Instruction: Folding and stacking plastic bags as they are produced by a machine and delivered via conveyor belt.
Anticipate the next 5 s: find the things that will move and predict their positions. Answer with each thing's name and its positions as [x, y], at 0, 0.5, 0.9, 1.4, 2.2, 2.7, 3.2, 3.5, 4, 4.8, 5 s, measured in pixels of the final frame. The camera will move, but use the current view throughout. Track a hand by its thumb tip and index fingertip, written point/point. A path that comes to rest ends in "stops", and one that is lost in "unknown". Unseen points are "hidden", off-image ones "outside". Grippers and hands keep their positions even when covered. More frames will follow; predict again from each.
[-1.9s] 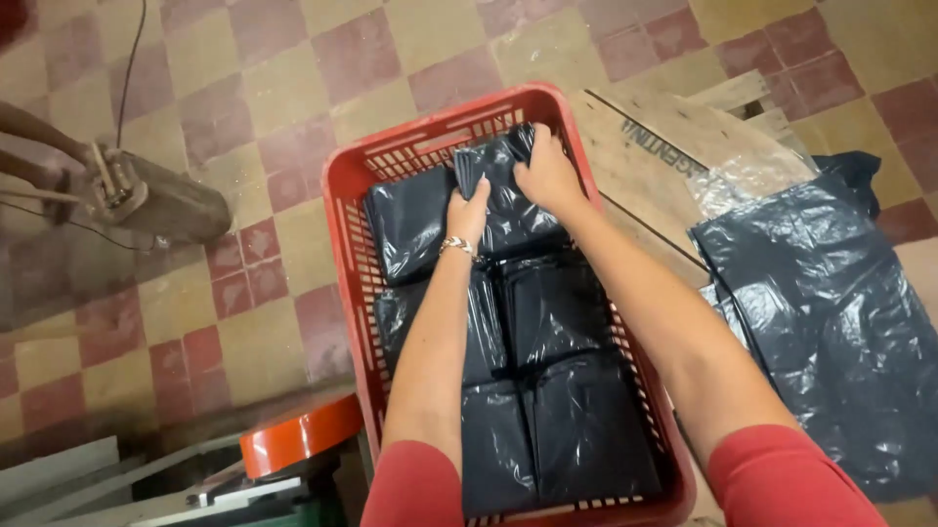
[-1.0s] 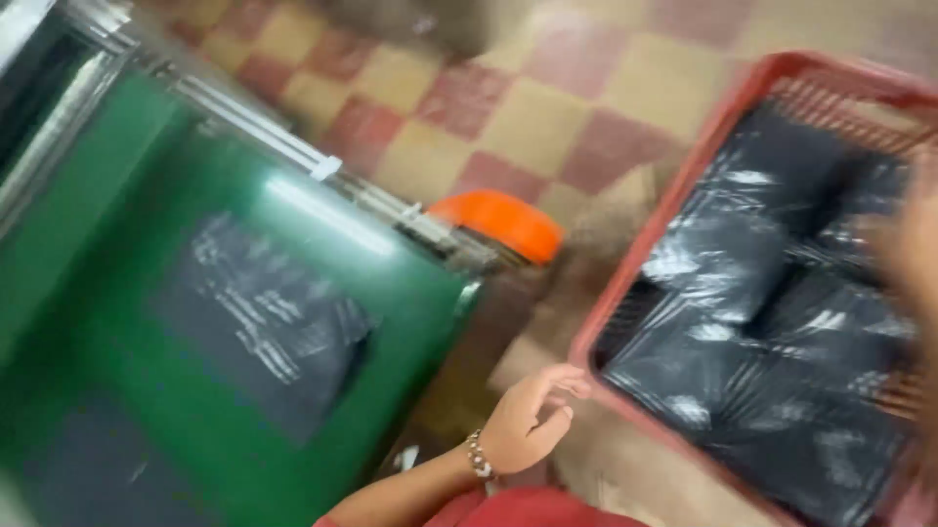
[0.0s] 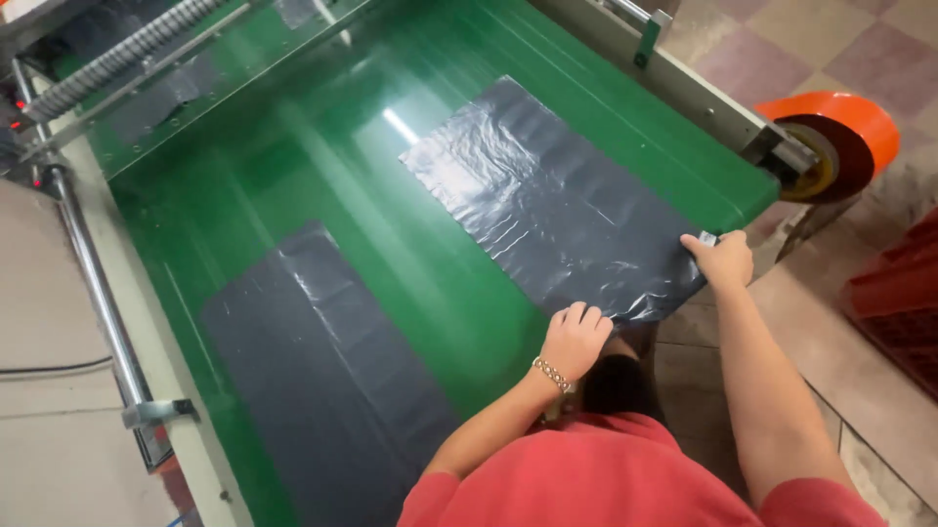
black plastic bag: [554, 205] [534, 222] [515, 193] [509, 199] [527, 235] [528, 223] [524, 231] [536, 233] [557, 237] [550, 233] [550, 233]
left hand: [604, 326]/[600, 331] [529, 332]/[527, 329] [431, 190]/[428, 191] [446, 202]/[419, 191] [435, 275]/[449, 265] [519, 250]/[498, 223] [517, 294]/[477, 259] [527, 304]/[522, 305] [522, 245]/[508, 257] [474, 452]/[438, 405] [393, 486]/[382, 461]
right hand: [679, 240]/[722, 244] [706, 259]/[678, 256] [570, 126]/[557, 135] [523, 161]/[522, 124] [602, 229]/[586, 227] [526, 246]/[513, 215] [556, 226]/[558, 184] [533, 308]/[515, 282] [586, 255]/[583, 258] [498, 410]/[448, 394] [482, 442]/[421, 444]

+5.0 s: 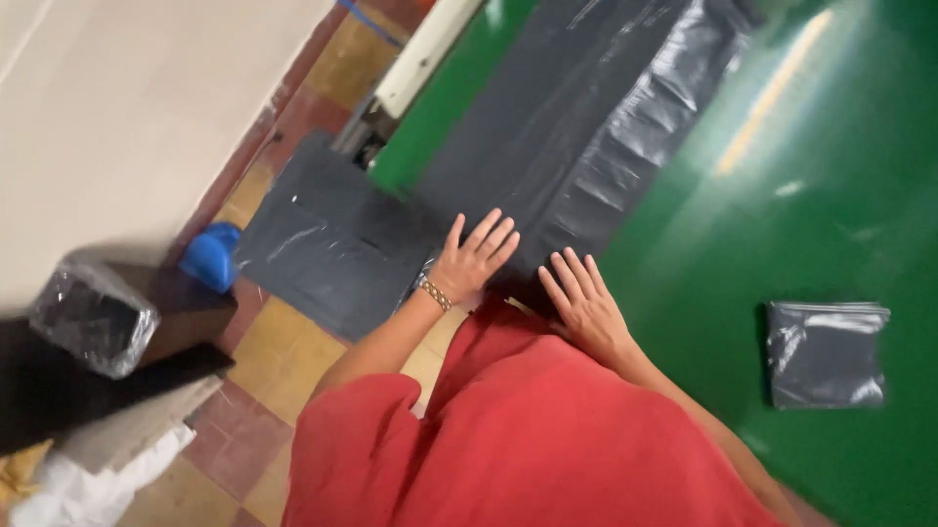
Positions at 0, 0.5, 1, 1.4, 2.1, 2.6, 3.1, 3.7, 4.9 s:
black plastic bag: [572, 139] [589, 113] [635, 89] [628, 104] [598, 95] [594, 101] [596, 136] [601, 169] [812, 333]
left hand: [494, 252]/[521, 237] [466, 119]/[472, 106] outside outside outside/[593, 4] [532, 84]/[538, 40] [535, 165]/[536, 160] [593, 136]/[573, 134] [853, 318]/[834, 302]
right hand: [555, 326]/[542, 269] [609, 232]/[603, 207] [753, 29]/[759, 32] [726, 50]/[773, 20] [676, 89]/[689, 72] [639, 155]/[638, 135] [545, 176]/[555, 140] [623, 192]/[618, 184] [861, 386]/[909, 405]

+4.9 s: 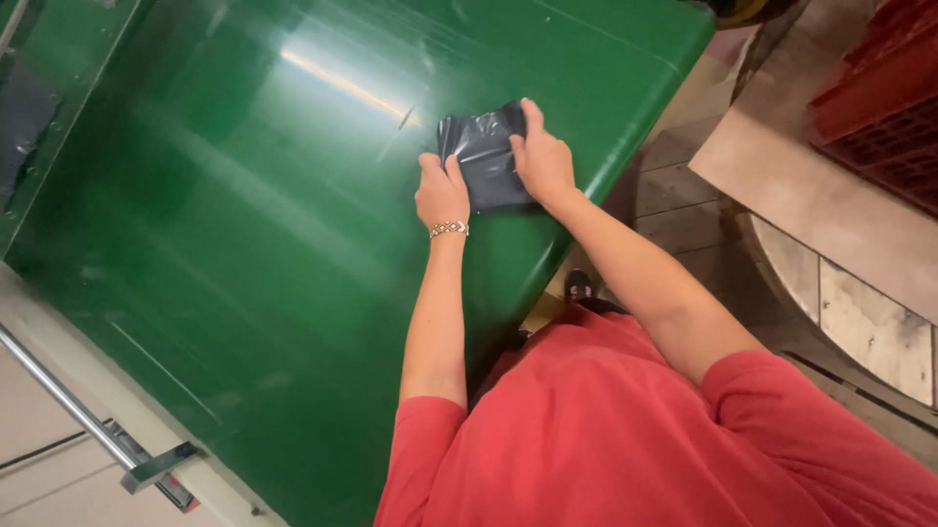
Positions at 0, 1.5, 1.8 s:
black plastic bag: [484, 158] [833, 229] [837, 231]
left hand: [450, 156]/[440, 166] [540, 249]/[543, 247] [522, 265]/[526, 264]
right hand: [515, 137]/[526, 100] [872, 233]/[883, 236] [872, 230]/[930, 242]

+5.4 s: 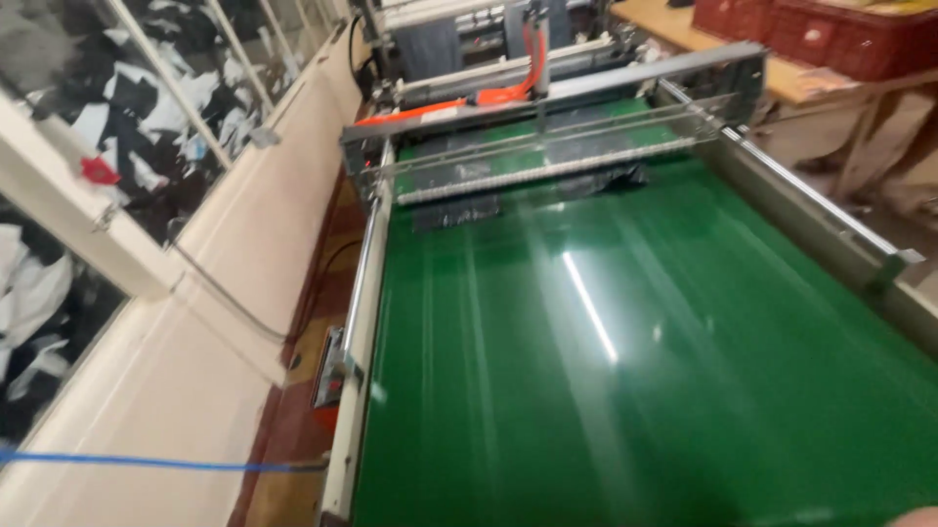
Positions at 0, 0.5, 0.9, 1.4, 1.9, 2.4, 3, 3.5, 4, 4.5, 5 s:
black plastic bag: [594, 164] [594, 164] [594, 164] [761, 369] [758, 374] [767, 363] [762, 371] [766, 366] [754, 364] [806, 358] [773, 368]

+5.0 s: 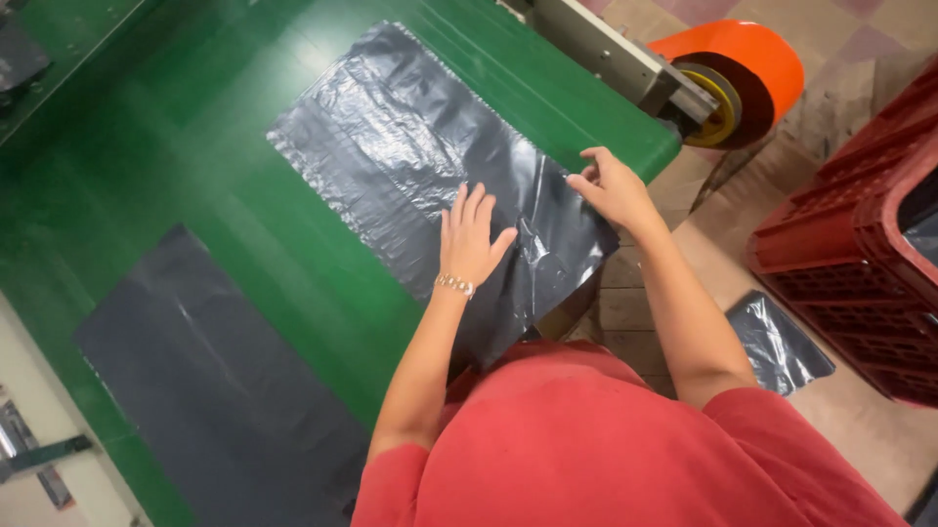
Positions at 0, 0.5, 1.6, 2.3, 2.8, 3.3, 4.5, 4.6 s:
black plastic bag: [447, 183] [431, 188] [386, 138] [376, 135] [402, 157] [403, 149] [457, 173] [454, 178]
left hand: [513, 231]/[493, 200] [501, 224]/[457, 187] [332, 171]/[332, 180] [370, 134]/[380, 138] [322, 184]/[346, 174] [417, 158]/[388, 135] [422, 179]/[409, 194] [419, 182]/[406, 194]
right hand: [566, 181]/[585, 155] [525, 181]/[544, 158] [404, 44]/[419, 45] [390, 61]/[393, 46] [479, 115]/[460, 112] [375, 161]/[368, 131] [483, 176]/[478, 180] [484, 183]/[482, 184]

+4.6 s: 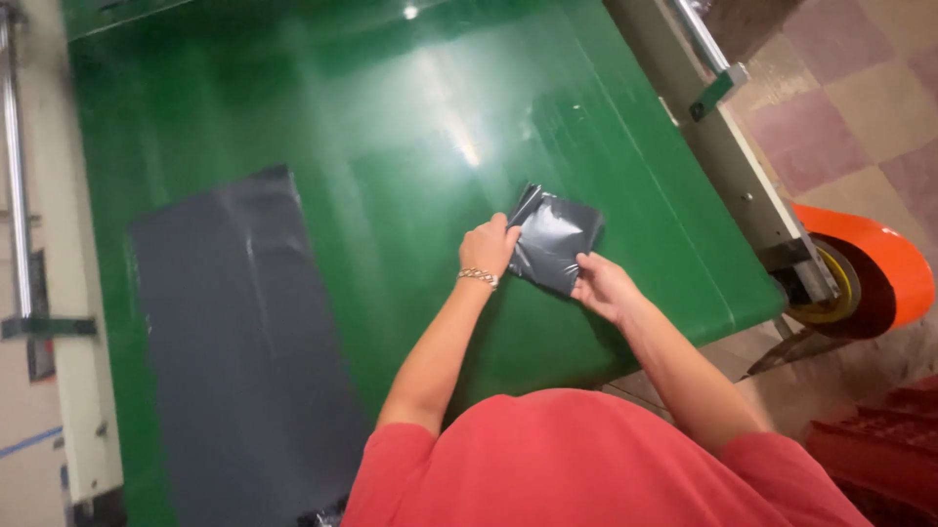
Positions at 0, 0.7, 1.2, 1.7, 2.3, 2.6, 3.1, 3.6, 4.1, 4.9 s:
black plastic bag: [246, 359] [234, 336] [238, 324] [282, 250] [278, 253] [256, 279] [260, 291] [254, 300] [302, 318] [373, 296]
left hand: [521, 228]/[502, 232] [310, 477]/[298, 457] [157, 449]/[148, 442] [153, 215]/[143, 214] [221, 225]/[209, 223] [78, 247]/[190, 246] [162, 313]/[134, 300] [191, 363]/[189, 372] [233, 314]/[268, 335] [322, 322]/[315, 317]
right hand: [575, 256]/[572, 255] [387, 468]/[328, 461] [350, 389]/[317, 382] [285, 171]/[297, 169] [296, 182]/[305, 163] [280, 233]/[270, 225] [304, 301]/[289, 300] [257, 376]/[205, 341] [321, 358]/[311, 360] [387, 322]/[420, 294]

